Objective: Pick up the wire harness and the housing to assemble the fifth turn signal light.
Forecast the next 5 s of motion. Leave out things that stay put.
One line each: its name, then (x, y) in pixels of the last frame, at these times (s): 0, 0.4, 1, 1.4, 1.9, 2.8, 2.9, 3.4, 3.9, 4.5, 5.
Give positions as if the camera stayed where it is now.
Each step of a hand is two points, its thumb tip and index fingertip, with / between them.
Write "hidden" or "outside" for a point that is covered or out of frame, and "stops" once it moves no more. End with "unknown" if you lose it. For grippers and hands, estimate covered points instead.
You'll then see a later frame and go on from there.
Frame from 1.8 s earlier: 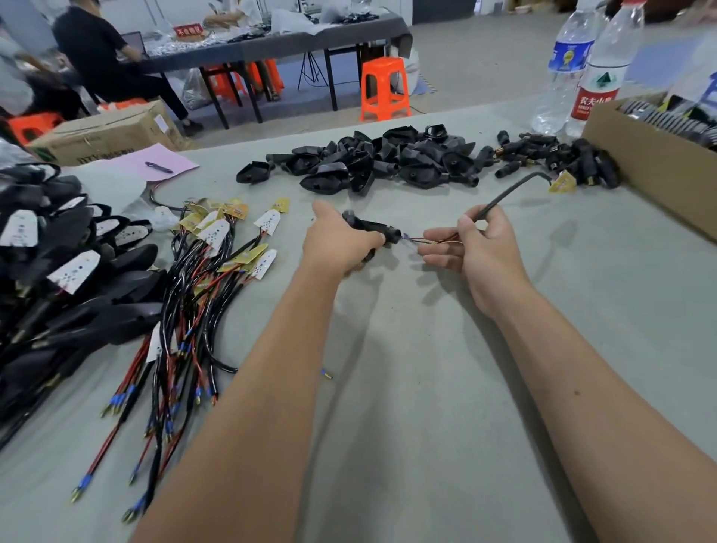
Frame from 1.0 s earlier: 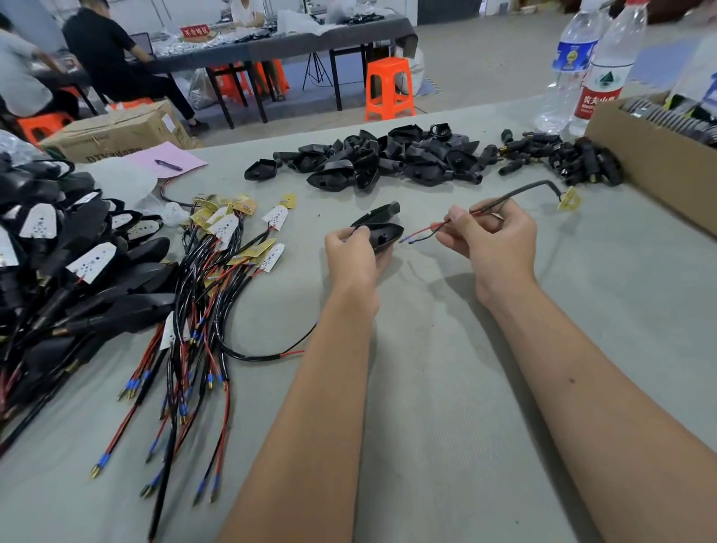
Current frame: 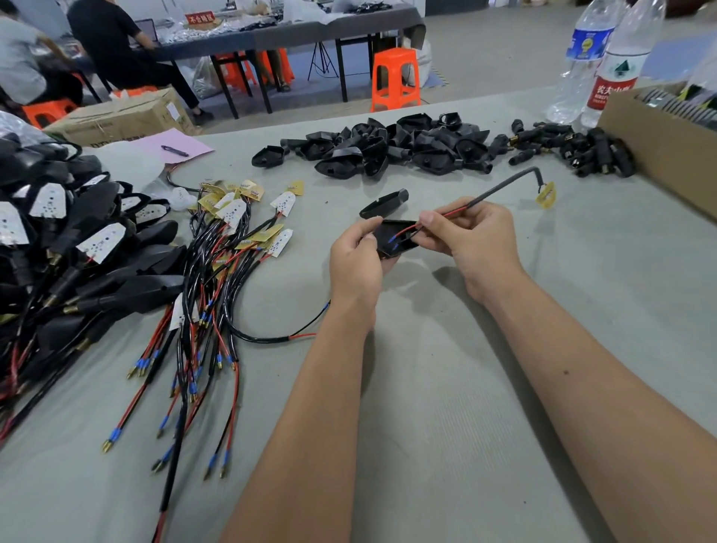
wire harness with LED board: (476, 200) (483, 208) (472, 205) (478, 198) (472, 204) (454, 206) (454, 200) (446, 183) (471, 181) (413, 202) (369, 243)
black turn signal housing: (394, 237) (407, 241) (400, 234) (402, 239) (401, 236) (406, 237) (404, 234) (429, 215) (461, 201) (469, 193) (445, 219)
left hand: (366, 241)/(383, 224) (389, 242)/(393, 234) (386, 240)/(384, 235) (392, 239)/(387, 236) (381, 247)/(379, 241) (387, 243)/(381, 240) (383, 239)/(377, 240) (386, 233)/(382, 235) (387, 230)/(384, 229) (298, 241)/(296, 234) (274, 251)/(267, 231)
right hand: (421, 219)/(429, 221) (416, 224)/(434, 224) (404, 244)/(406, 239) (407, 240)/(414, 235) (407, 234)/(405, 232) (401, 233)/(405, 238) (403, 223)/(414, 232) (415, 214)/(421, 215) (450, 206)/(454, 206) (462, 199)/(472, 202) (431, 206)/(440, 219)

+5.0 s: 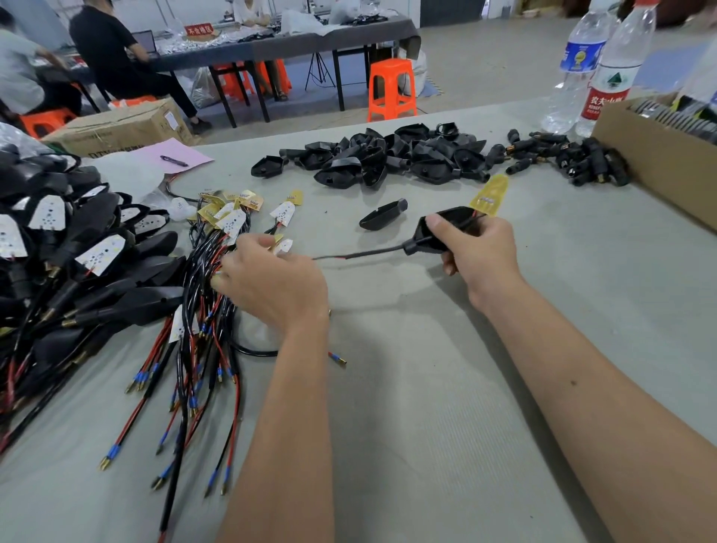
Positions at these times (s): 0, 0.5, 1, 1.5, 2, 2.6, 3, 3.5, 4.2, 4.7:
wire harness with LED board: (370, 253) (432, 237) (404, 249) (384, 256) (385, 254) (385, 263) (381, 261) (368, 262) (400, 274) (461, 277)
black turn signal housing: (445, 228) (407, 244) (407, 252) (413, 245) (413, 242) (429, 240) (426, 243) (429, 238) (478, 273) (500, 307)
left hand: (274, 261)/(268, 242) (402, 262)/(393, 246) (397, 267)/(388, 253) (392, 264)/(391, 251) (392, 263)/(392, 251) (377, 270)/(379, 262) (370, 266)/(379, 262) (377, 257)/(384, 255) (373, 256)/(373, 267) (467, 237)/(451, 233)
right hand: (431, 216)/(440, 229) (442, 195)/(438, 205) (456, 213)/(443, 208) (440, 223)/(437, 228) (425, 231)/(433, 229) (435, 232)/(432, 228) (431, 236)/(428, 232) (434, 235)/(435, 233) (488, 267)/(511, 273) (515, 213)/(532, 241)

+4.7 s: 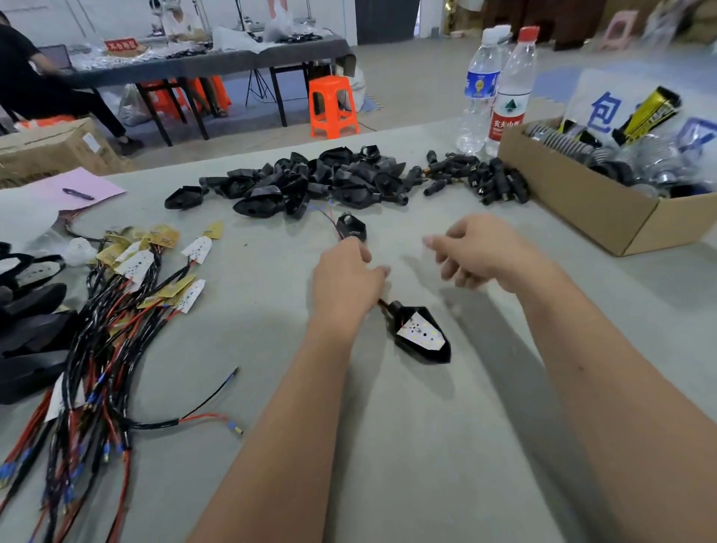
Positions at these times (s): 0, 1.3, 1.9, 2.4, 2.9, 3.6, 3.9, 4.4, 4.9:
wire harness with LED board: (382, 305) (390, 321) (302, 388) (311, 380) stops
black turn signal housing: (420, 333) (413, 374) (374, 433) (393, 467) (399, 473) stops
black rubber mounting stalk: hidden (438, 221) (374, 251) (374, 267) (369, 265) (363, 263) (361, 261) (356, 263) (355, 267)
left hand: (383, 265)/(368, 262) (396, 237)/(399, 236) (327, 272)/(329, 286) (327, 278)/(338, 283) (317, 273)/(326, 278) (330, 271)/(332, 277) (336, 271)/(336, 279) (324, 268)/(325, 278) (330, 268)/(333, 280)
right hand: (425, 240)/(443, 265) (438, 233)/(430, 227) (384, 236)/(375, 233) (361, 240)/(357, 249) (348, 261)/(336, 258) (358, 262)/(364, 246) (359, 246)/(360, 251) (349, 248)/(357, 252) (346, 249)/(358, 254)

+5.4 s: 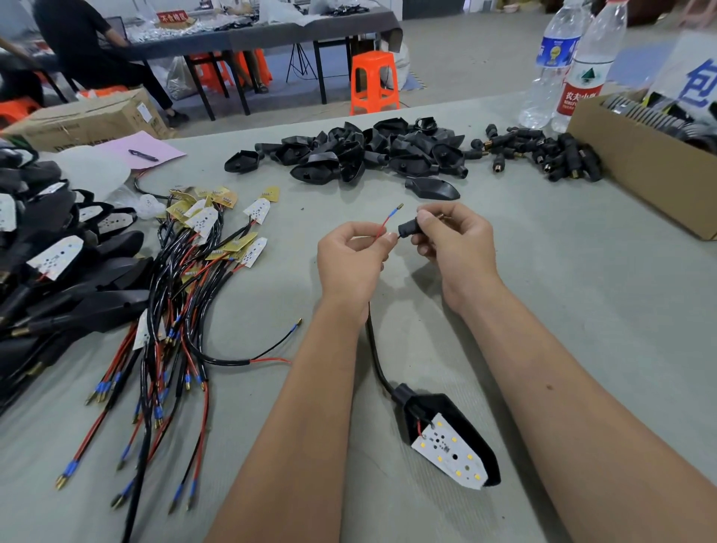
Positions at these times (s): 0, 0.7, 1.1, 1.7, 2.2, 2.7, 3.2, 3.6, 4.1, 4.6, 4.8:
wire harness with LED board: (371, 334) (384, 319) (387, 314) (393, 318) (444, 318) (439, 319) (419, 320) (429, 314) (422, 312) (410, 314) (405, 314)
black turn signal housing: (449, 438) (446, 438) (444, 434) (448, 433) (494, 439) (496, 441) (498, 440) (494, 439) (486, 431) stops
black rubber mounting stalk: (413, 226) (437, 215) (414, 225) (420, 223) (435, 219) (427, 222) (425, 220) (434, 216) (432, 215) (425, 221) (426, 223)
left hand: (393, 237)/(385, 237) (389, 245)/(386, 246) (390, 240)/(386, 236) (366, 224)/(376, 222) (395, 245)/(404, 246) (395, 243)/(404, 249) (394, 234)/(405, 233) (392, 240)/(395, 243) (400, 246)/(403, 246) stops
right hand: (421, 218)/(421, 215) (443, 206)/(446, 208) (426, 207)/(413, 216) (434, 207)/(417, 205) (453, 205)/(440, 196) (447, 206)/(431, 201) (447, 206)/(432, 200) (456, 206)/(441, 201) (453, 204)/(440, 199) (441, 204)/(430, 212) (441, 206)/(431, 216)

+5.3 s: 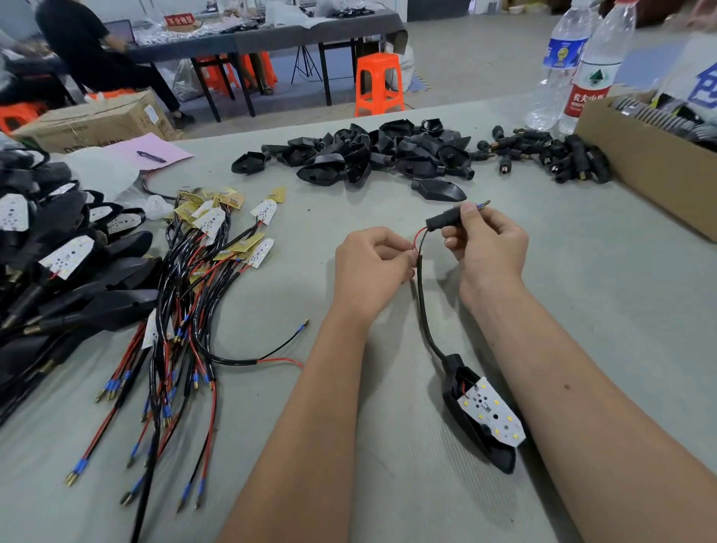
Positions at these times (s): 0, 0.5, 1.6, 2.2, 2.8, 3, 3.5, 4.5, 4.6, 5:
wire harness with LED board: (422, 308) (394, 306) (396, 311) (397, 300) (405, 295) (392, 290) (398, 245) (410, 254) (407, 251) (404, 249)
black turn signal housing: (479, 412) (455, 390) (455, 409) (456, 412) (452, 402) (433, 382) (369, 368) (375, 377) stops
black rubber mounting stalk: (445, 218) (446, 218) (436, 233) (422, 221) (435, 227) (442, 221) (435, 226) (434, 235) (429, 231) (424, 231)
left hand: (411, 257)/(411, 256) (398, 260)/(415, 248) (426, 245)/(427, 249) (414, 236)/(422, 250) (422, 253)/(419, 255) (406, 257)/(406, 257) (387, 246)/(397, 251) (409, 257)/(413, 254) (404, 254)/(410, 251) (400, 249)/(406, 253)
right hand: (463, 206)/(455, 214) (471, 202)/(448, 210) (482, 202)/(466, 214) (452, 201)/(441, 210) (445, 204)/(437, 210) (461, 201)/(454, 201) (463, 206)/(452, 211) (467, 208)/(458, 217) (451, 208)/(448, 215) (439, 216)/(441, 213)

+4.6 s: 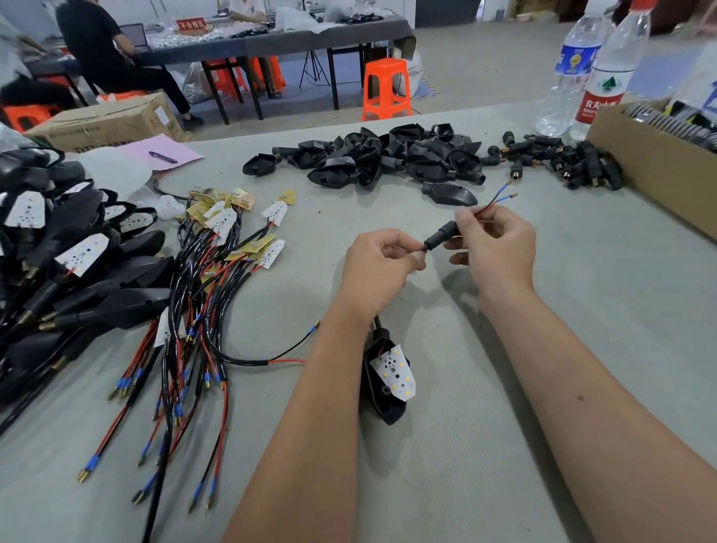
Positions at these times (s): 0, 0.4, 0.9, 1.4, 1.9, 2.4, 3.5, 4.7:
wire harness with LED board: (419, 254) (416, 253) (389, 281) (416, 286) (402, 284) (453, 229) (497, 200) (505, 218)
black turn signal housing: (387, 380) (388, 380) (391, 389) (395, 385) (394, 385) (393, 346) (384, 301) (380, 248)
black rubber mounting stalk: (441, 235) (436, 235) (439, 232) (448, 251) (431, 245) (426, 253) (431, 249) (429, 234)
left hand: (416, 257)/(422, 254) (412, 252)/(418, 257) (407, 258)/(420, 255) (420, 268)/(419, 259) (423, 258)/(420, 261) (419, 261)/(421, 271) (417, 260)/(422, 275) (397, 255)/(405, 248)
right hand: (464, 213)/(461, 219) (451, 220)/(454, 217) (457, 214)/(452, 213) (496, 212)/(488, 211) (447, 220)/(449, 218) (476, 209)/(473, 216) (457, 202)/(446, 222) (445, 220)/(448, 219)

